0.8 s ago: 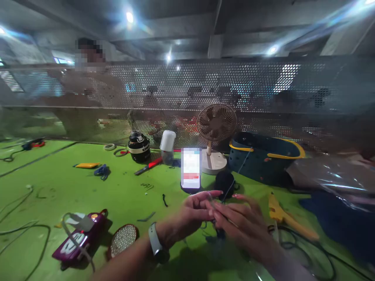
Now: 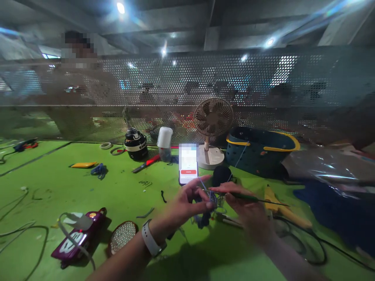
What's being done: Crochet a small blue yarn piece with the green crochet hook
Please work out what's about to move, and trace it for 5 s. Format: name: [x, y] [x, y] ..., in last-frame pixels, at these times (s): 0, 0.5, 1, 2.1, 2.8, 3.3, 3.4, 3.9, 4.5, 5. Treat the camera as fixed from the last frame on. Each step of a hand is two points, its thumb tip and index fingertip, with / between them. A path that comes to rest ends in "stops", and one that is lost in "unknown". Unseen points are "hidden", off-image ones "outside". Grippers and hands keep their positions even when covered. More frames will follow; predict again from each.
green crochet hook: [239, 196] [238, 205] [227, 202] [226, 200] [238, 187] [244, 205] [248, 196] [244, 193] [243, 192] [243, 189]
small blue crocheted yarn piece: [206, 211] [200, 212] [212, 221] [214, 219] [212, 218] [218, 213] [215, 213] [203, 212] [203, 209] [203, 208]
left hand: [215, 207]/[211, 177] [215, 199]/[190, 167] [214, 203]/[204, 174] [219, 207]/[212, 181] [216, 207]/[214, 181] [219, 208]/[212, 182] [217, 206]/[212, 180] [212, 212]/[210, 178] [213, 205]/[207, 174] [211, 205]/[207, 175]
right hand: [222, 194]/[216, 193] [220, 197]/[213, 196] [219, 205]/[212, 201] [221, 205]/[213, 199] [230, 185]/[225, 189] [225, 202]/[218, 197] [228, 196]/[221, 194] [227, 193]/[223, 197] [223, 192]/[219, 199] [228, 188]/[223, 192]

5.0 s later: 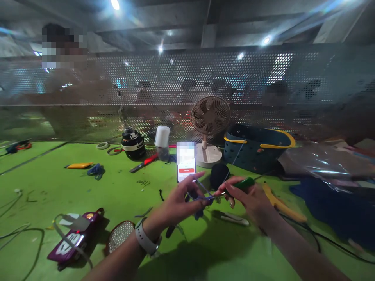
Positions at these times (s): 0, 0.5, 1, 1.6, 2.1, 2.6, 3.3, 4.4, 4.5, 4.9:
green crochet hook: [240, 186] [224, 207] [242, 188] [240, 192] [225, 202] [246, 199] [234, 203] [247, 189] [243, 185] [235, 195]
small blue crocheted yarn piece: [202, 206] [206, 214] [205, 214] [203, 206] [207, 217] [203, 210] [208, 197] [205, 211] [205, 211] [207, 199]
left hand: [209, 203]/[205, 173] [212, 199]/[201, 170] [206, 208]/[211, 181] [211, 195]/[204, 172] [213, 203]/[202, 174] [207, 201]/[204, 174] [215, 198]/[200, 171] [205, 205]/[212, 188] [204, 205]/[211, 190] [213, 199]/[200, 169]
right hand: [225, 185]/[220, 190] [214, 205]/[205, 201] [227, 190]/[224, 191] [221, 188]/[216, 189] [214, 202]/[209, 201] [226, 201]/[220, 197] [217, 196]/[213, 194] [232, 194]/[227, 193] [233, 188]/[228, 190] [218, 191]/[214, 190]

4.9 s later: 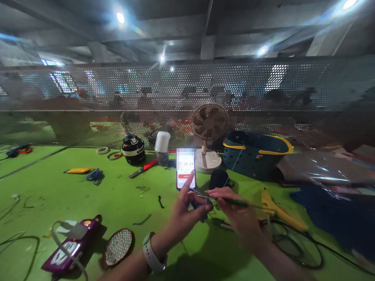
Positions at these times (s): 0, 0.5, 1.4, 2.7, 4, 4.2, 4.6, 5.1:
green crochet hook: [234, 201] [244, 204] hidden [236, 198] [238, 190] [233, 197] [223, 205] [245, 202]
small blue crocheted yarn piece: [206, 205] [215, 218] [202, 220] [201, 212] [203, 218] [208, 203] [211, 221] [206, 219]
left hand: [212, 205]/[199, 175] [213, 214]/[211, 188] [209, 205]/[204, 178] [209, 202]/[205, 182] [209, 209]/[209, 187] [212, 205]/[199, 176] [215, 216]/[211, 188] [204, 218]/[214, 194]
right hand: [217, 197]/[213, 196] [225, 205]/[219, 202] unknown

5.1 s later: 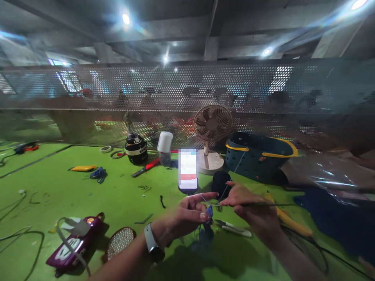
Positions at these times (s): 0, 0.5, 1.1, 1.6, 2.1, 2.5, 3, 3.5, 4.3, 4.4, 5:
green crochet hook: [249, 205] [231, 196] [212, 182] [209, 180] [209, 180] [209, 182] [209, 182] [210, 183] [212, 184] [213, 185] [217, 189]
small blue crocheted yarn piece: [208, 220] [209, 215] [204, 207] [204, 211] [203, 206] [204, 208] [203, 208] [204, 208] [204, 209] [204, 210] [205, 214]
left hand: [207, 219]/[216, 195] [220, 219]/[215, 197] [202, 200]/[204, 194] [197, 198]/[199, 191] [198, 198]/[199, 190] [198, 198]/[200, 191] [197, 197]/[199, 191] [198, 198]/[200, 193] stops
right hand: [233, 210]/[229, 207] [218, 193]/[217, 197] [206, 202]/[208, 209] [208, 209]/[207, 209] [209, 208]/[206, 206] [206, 209]/[206, 208] [206, 209]/[205, 207] [206, 210]/[206, 207] [206, 210]/[206, 208] [207, 210]/[207, 208] [209, 211]/[209, 209]

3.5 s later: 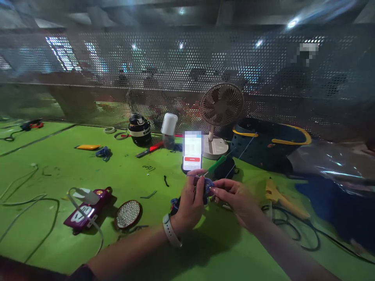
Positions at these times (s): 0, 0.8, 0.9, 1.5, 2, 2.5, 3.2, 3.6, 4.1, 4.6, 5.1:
green crochet hook: [216, 165] [217, 166] [218, 167] [223, 171] [242, 180] [246, 186] [255, 179] [256, 186] [257, 188] [256, 187] [258, 185]
small blue crocheted yarn piece: [207, 188] [208, 189] [208, 189] [208, 193] [213, 198] [216, 193] [219, 190] [221, 190] [220, 189] [219, 186] [212, 186]
left hand: [202, 178]/[205, 174] [202, 180]/[205, 173] [203, 182]/[206, 174] [203, 179]/[206, 174] [216, 186]/[217, 169] [223, 201]/[217, 164] [214, 195]/[217, 163] [224, 194]/[223, 184] [222, 194]/[216, 168] [222, 194]/[214, 189] [219, 189]/[214, 163]
right hand: [210, 189]/[209, 187] [210, 189]/[210, 188] [211, 189]/[210, 188] [213, 191]/[212, 189] [221, 180]/[220, 180] [223, 185]/[223, 183] [239, 177]/[239, 176] [237, 184]/[236, 182] [233, 184]/[232, 182] [233, 183]/[234, 181] [232, 181]/[232, 179]

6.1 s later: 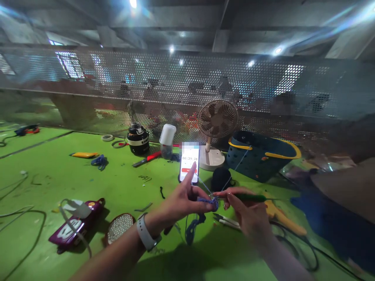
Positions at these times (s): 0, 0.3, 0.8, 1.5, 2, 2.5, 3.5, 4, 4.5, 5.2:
left hand: [214, 209]/[195, 165] [213, 213]/[198, 165] [213, 214]/[200, 167] [213, 212]/[201, 168] [213, 212]/[203, 169] [213, 212]/[201, 169] [211, 212]/[204, 169] [211, 212]/[208, 172] [212, 213]/[209, 174] [213, 215]/[211, 176]
right hand: [226, 195]/[225, 193] [229, 196]/[227, 195] [225, 197]/[223, 198] [223, 196]/[222, 196] [225, 193]/[224, 194] [226, 194]/[225, 195] [224, 197]/[225, 200] [224, 198]/[225, 199] [224, 197]/[225, 199] [222, 199]/[223, 202]

